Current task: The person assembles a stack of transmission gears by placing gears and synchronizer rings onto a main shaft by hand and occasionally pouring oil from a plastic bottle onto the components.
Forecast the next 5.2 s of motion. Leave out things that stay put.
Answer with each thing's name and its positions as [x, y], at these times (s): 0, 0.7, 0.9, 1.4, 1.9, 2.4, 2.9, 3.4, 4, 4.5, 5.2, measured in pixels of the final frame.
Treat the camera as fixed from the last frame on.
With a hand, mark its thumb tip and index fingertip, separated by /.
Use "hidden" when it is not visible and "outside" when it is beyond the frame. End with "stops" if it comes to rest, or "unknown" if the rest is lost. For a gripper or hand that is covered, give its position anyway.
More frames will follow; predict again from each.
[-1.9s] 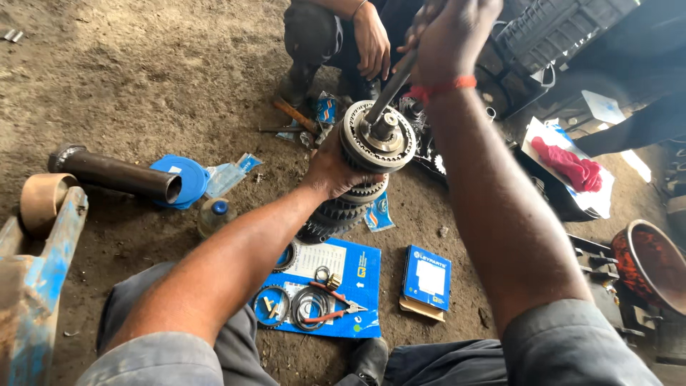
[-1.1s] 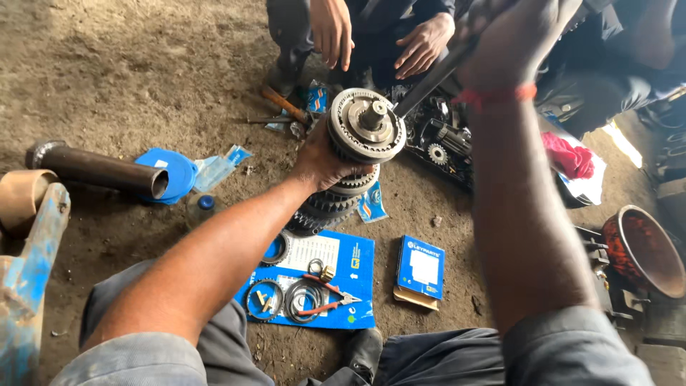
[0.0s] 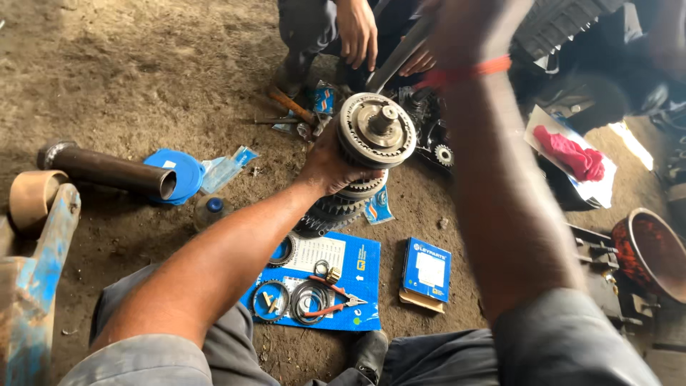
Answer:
gear stack on main shaft: [356, 172] [352, 176] [354, 171] [365, 155] [367, 150] [370, 151] [372, 163] [370, 157] [372, 142] [356, 158] [357, 160]
long steel drift bolt: [405, 50] [434, 93] [421, 104] [509, 147] [412, 203] [419, 180] [419, 173] [419, 168] [494, 167] [428, 102] [436, 37]
left hand: [383, 177]/[355, 107] [382, 181]/[356, 110] [381, 180]/[357, 108] [385, 181]/[355, 110] [380, 191]/[354, 131] [374, 177]/[334, 127] [358, 169]/[341, 139] [373, 184]/[350, 135] [379, 175]/[353, 119] stops
right hand: outside outside/[488, 14] [521, 14]/[479, 35] [533, 131]/[494, 148] [414, 187]/[404, 196] [419, 184]/[411, 193] [419, 184]/[411, 188] [420, 176]/[408, 184] [542, 140]/[510, 151] [551, 8]/[510, 28] outside

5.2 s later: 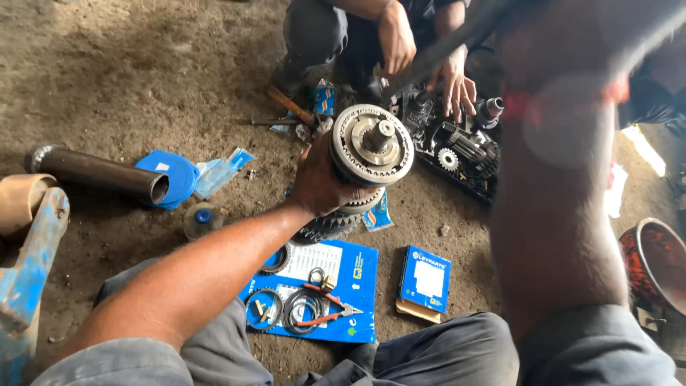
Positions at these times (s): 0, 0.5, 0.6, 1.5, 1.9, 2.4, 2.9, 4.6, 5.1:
gear stack on main shaft: [358, 172] [357, 171] [357, 169] [358, 175] [360, 178] [364, 164] [362, 155] hidden hidden
long steel drift bolt: [445, 45] [434, 82] [453, 100] [427, 120] [424, 126] [483, 139] [522, 218] [366, 247] [385, 284]
left hand: [377, 189]/[350, 126] [376, 186]/[349, 128] [376, 186]/[350, 127] [378, 192]/[349, 129] [376, 190]/[349, 131] [374, 203]/[352, 132] [376, 177]/[343, 121] unknown
right hand: outside outside/[502, 18] [550, 2]/[498, 42] [536, 12]/[483, 49] [511, 30]/[468, 60] [543, 88]/[502, 112] [545, 207]/[504, 224] [339, 261]/[340, 259] [323, 274]/[333, 259]

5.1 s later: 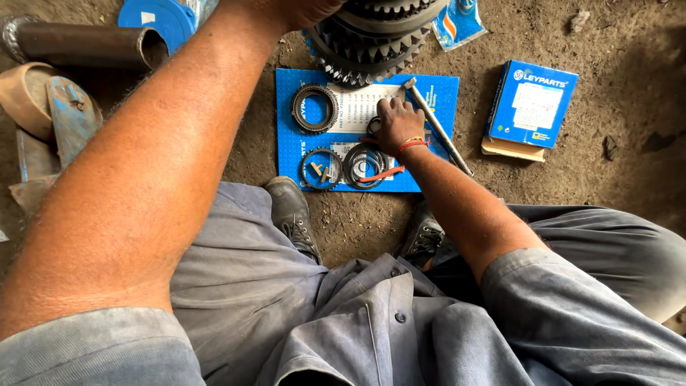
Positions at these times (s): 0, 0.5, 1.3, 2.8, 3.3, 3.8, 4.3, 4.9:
gear stack on main shaft: hidden [348, 17] outside outside outside [365, 3] outside outside
red-handled circlip pliers: [384, 172] [384, 172] [384, 172] [384, 172] [384, 172] [371, 184] [457, 228] hidden
small steel circlip: [375, 125] [382, 99] outside hidden hidden hidden hidden outside
right hand: [371, 133]/[382, 114] [388, 90]/[390, 95] outside outside [468, 21]/[465, 23] [390, 193]/[379, 177] [467, 198]/[437, 143] unknown

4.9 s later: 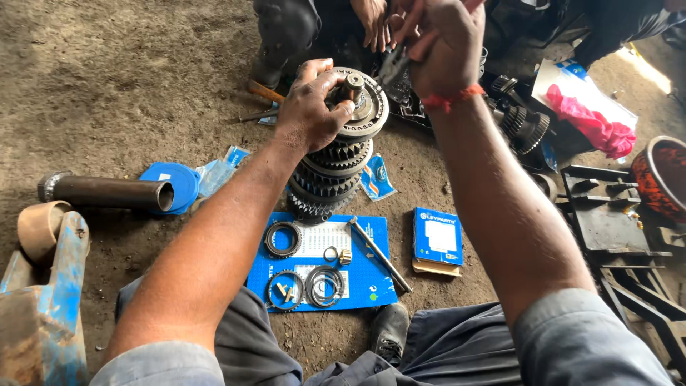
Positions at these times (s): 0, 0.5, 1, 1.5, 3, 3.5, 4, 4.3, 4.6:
red-handled circlip pliers: [405, 45] [387, 51] [381, 53] [380, 58] [377, 71] [400, 71] [398, 66] stops
small steel circlip: [352, 96] [359, 95] [356, 95] [357, 94] [350, 105] [345, 107] stops
left hand: [347, 107]/[341, 80] [349, 107]/[345, 83] [347, 107]/[345, 82] [348, 107]/[346, 86] [330, 102]/[344, 93] [323, 99]/[336, 89] [323, 105]/[333, 94] stops
right hand: [435, 4]/[422, 10] [418, 5]/[407, 11] outside/[394, 6] [409, 13]/[398, 20] [389, 40]/[382, 49] outside/[413, 23] outside/[399, 29] outside/[396, 32] outside/[394, 27]

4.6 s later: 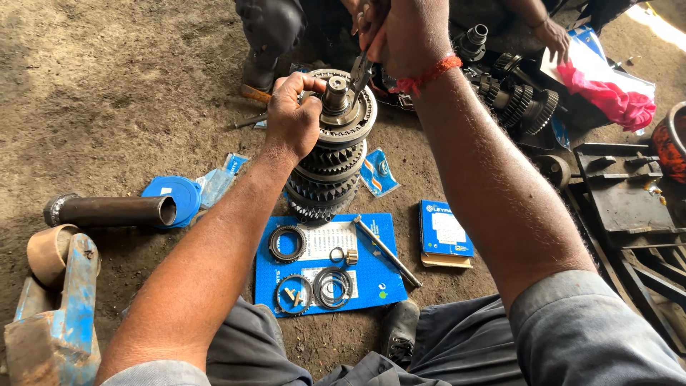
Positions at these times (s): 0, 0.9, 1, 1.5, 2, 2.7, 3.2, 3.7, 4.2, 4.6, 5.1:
red-handled circlip pliers: [367, 57] [363, 50] [363, 52] [364, 52] [366, 60] [379, 47] [376, 47] [372, 50] [366, 54] [365, 58] [469, 86]
left hand: [313, 103]/[323, 91] [314, 102]/[323, 91] [313, 102]/[322, 91] [313, 102]/[322, 91] [315, 102]/[323, 94] [302, 102]/[313, 85] [292, 105]/[305, 86] [292, 105]/[305, 85] [292, 105]/[304, 84] [295, 104]/[306, 87] [327, 138]/[290, 73]
right hand: outside/[373, 14] outside outside/[364, 0] outside/[366, 5] outside/[374, 19] outside/[386, 19] outside outside outside/[364, 9] outside [478, 69]/[479, 53]

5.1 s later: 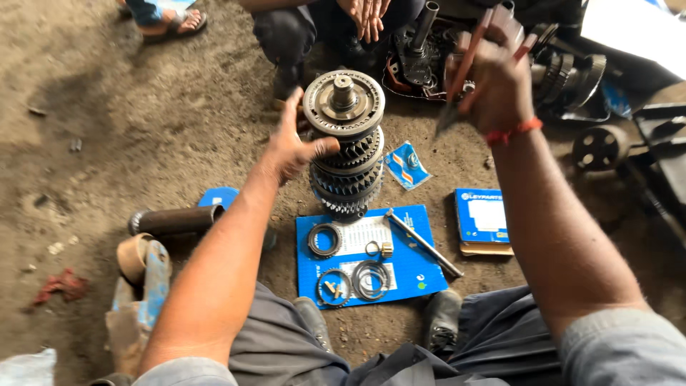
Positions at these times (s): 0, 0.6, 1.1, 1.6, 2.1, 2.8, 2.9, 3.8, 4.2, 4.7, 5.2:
red-handled circlip pliers: [472, 75] [432, 215] [406, 243] [417, 216] [414, 222] [415, 221] [411, 221] [417, 228] [419, 226] [416, 254] [416, 254]
left hand: [339, 144]/[303, 90] [359, 156]/[347, 134] [370, 149]/[347, 100] [370, 154]/[349, 105] [371, 152]/[349, 111] [373, 144]/[332, 101] [375, 138]/[325, 99] [374, 141]/[328, 107] [366, 151]/[349, 113] [371, 147]/[347, 104] [368, 163]/[344, 115]
right hand: [476, 58]/[478, 41] [416, 215]/[414, 215] [389, 233]/[395, 225] [389, 234]/[389, 214] [386, 244]/[383, 232] [383, 249]/[380, 235] [381, 248]/[378, 235] [388, 255]/[385, 240] [389, 254]/[388, 240] [417, 164]/[413, 145] [407, 200]/[399, 179]

